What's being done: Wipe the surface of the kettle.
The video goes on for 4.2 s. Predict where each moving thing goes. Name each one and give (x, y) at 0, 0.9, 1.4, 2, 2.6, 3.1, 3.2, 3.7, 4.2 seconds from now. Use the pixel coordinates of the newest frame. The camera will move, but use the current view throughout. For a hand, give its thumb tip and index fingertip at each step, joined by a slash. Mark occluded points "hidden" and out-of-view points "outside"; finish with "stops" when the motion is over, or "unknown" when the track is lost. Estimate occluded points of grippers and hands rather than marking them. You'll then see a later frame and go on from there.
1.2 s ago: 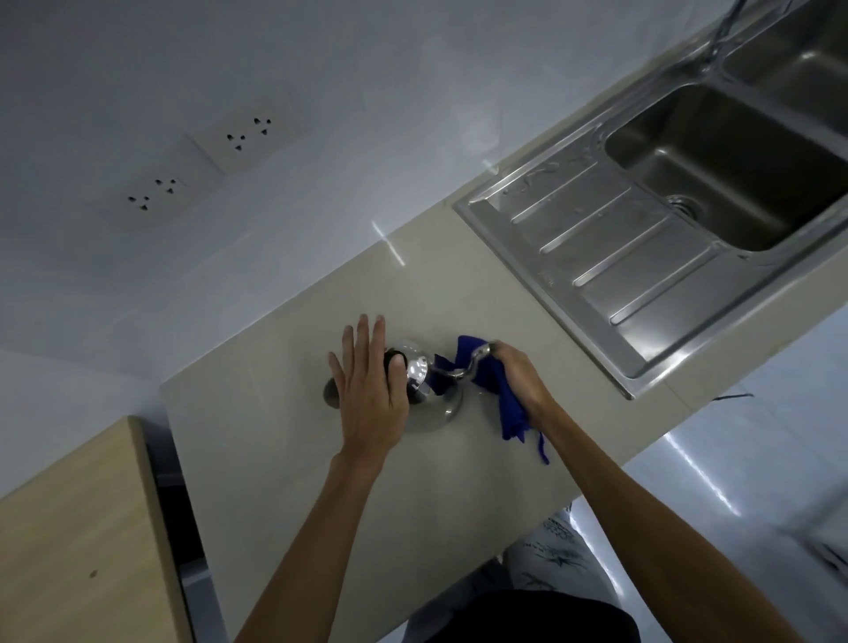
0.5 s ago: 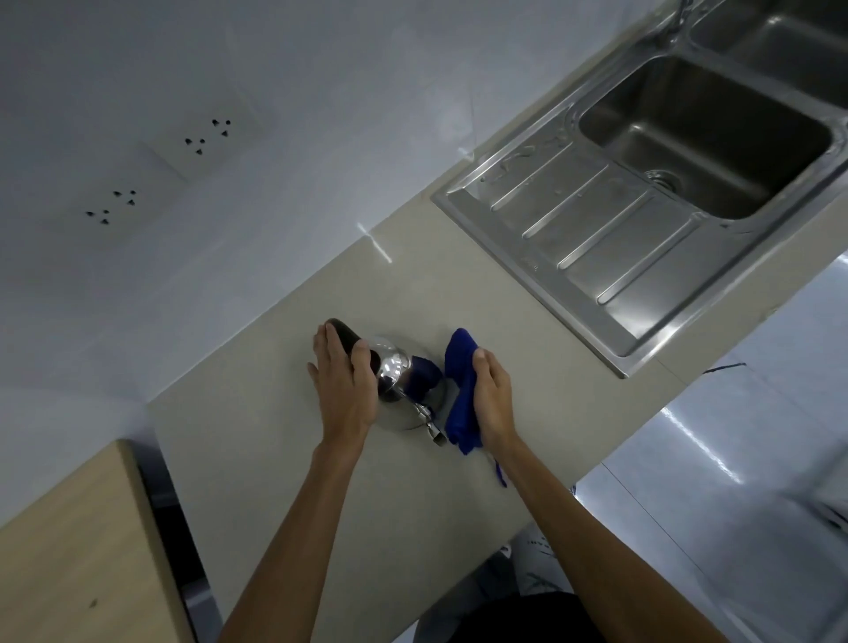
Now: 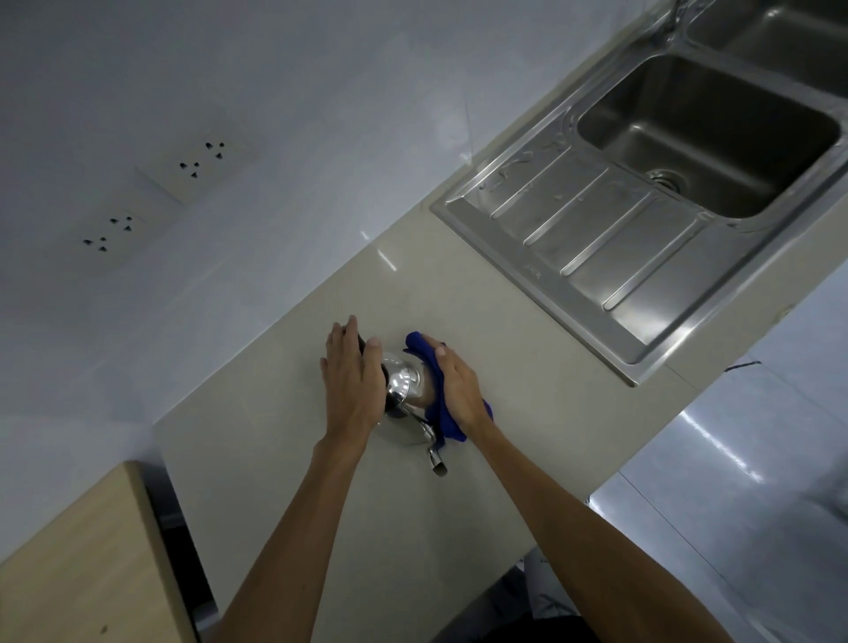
stainless steel gooseneck kettle: (401, 391) (397, 392) (397, 394) (414, 399) (401, 402) (404, 400) (406, 401) (421, 413) (415, 412)
blue cloth: (437, 394) (418, 379) (425, 390) (463, 443) (453, 410) (448, 410) (461, 425) (463, 385) (565, 387)
left hand: (371, 343)/(353, 319) (383, 365)/(383, 314) (379, 359)/(379, 317) (373, 362)/(376, 319) (372, 346)/(371, 320) (373, 348)/(368, 322) (376, 347)/(369, 321) (375, 348)/(368, 341) (386, 348)/(366, 339)
right hand: (438, 347)/(423, 338) (424, 360)/(406, 350) (430, 385)/(426, 358) (444, 434)/(465, 405) (427, 416)/(421, 379) (427, 391)/(423, 355) (431, 419)/(445, 378) (457, 337)/(457, 330) (530, 354)/(525, 324)

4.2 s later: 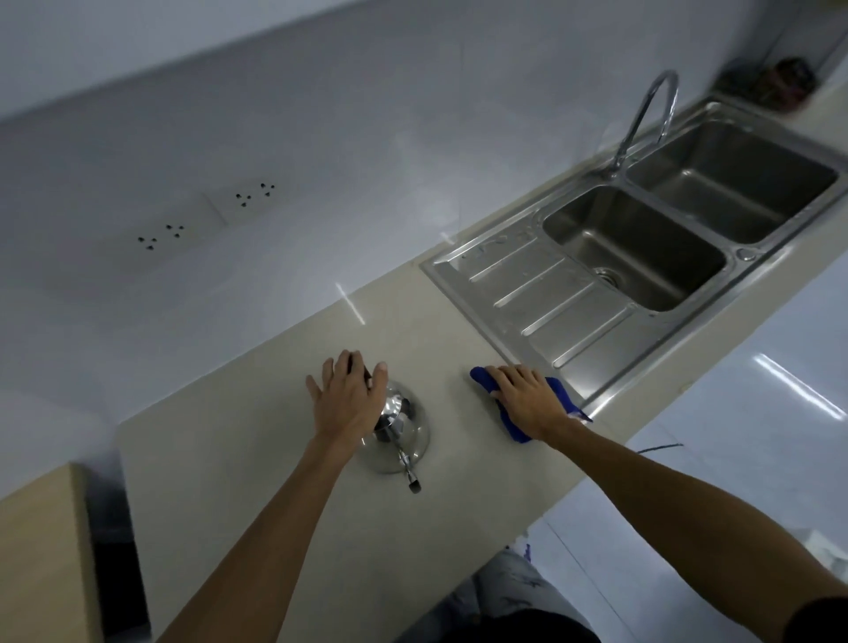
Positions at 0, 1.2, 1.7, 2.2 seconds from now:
stainless steel gooseneck kettle: (392, 426) (344, 462) (340, 480) (259, 482)
blue cloth: (519, 402) (469, 432) stops
left hand: (378, 365)/(358, 359) (296, 473)/(286, 454) (300, 516)/(285, 505) (212, 525)/(199, 522)
right hand: (492, 392)/(490, 367) (383, 439)/(387, 426) (366, 420)/(367, 423) (289, 420)/(294, 425)

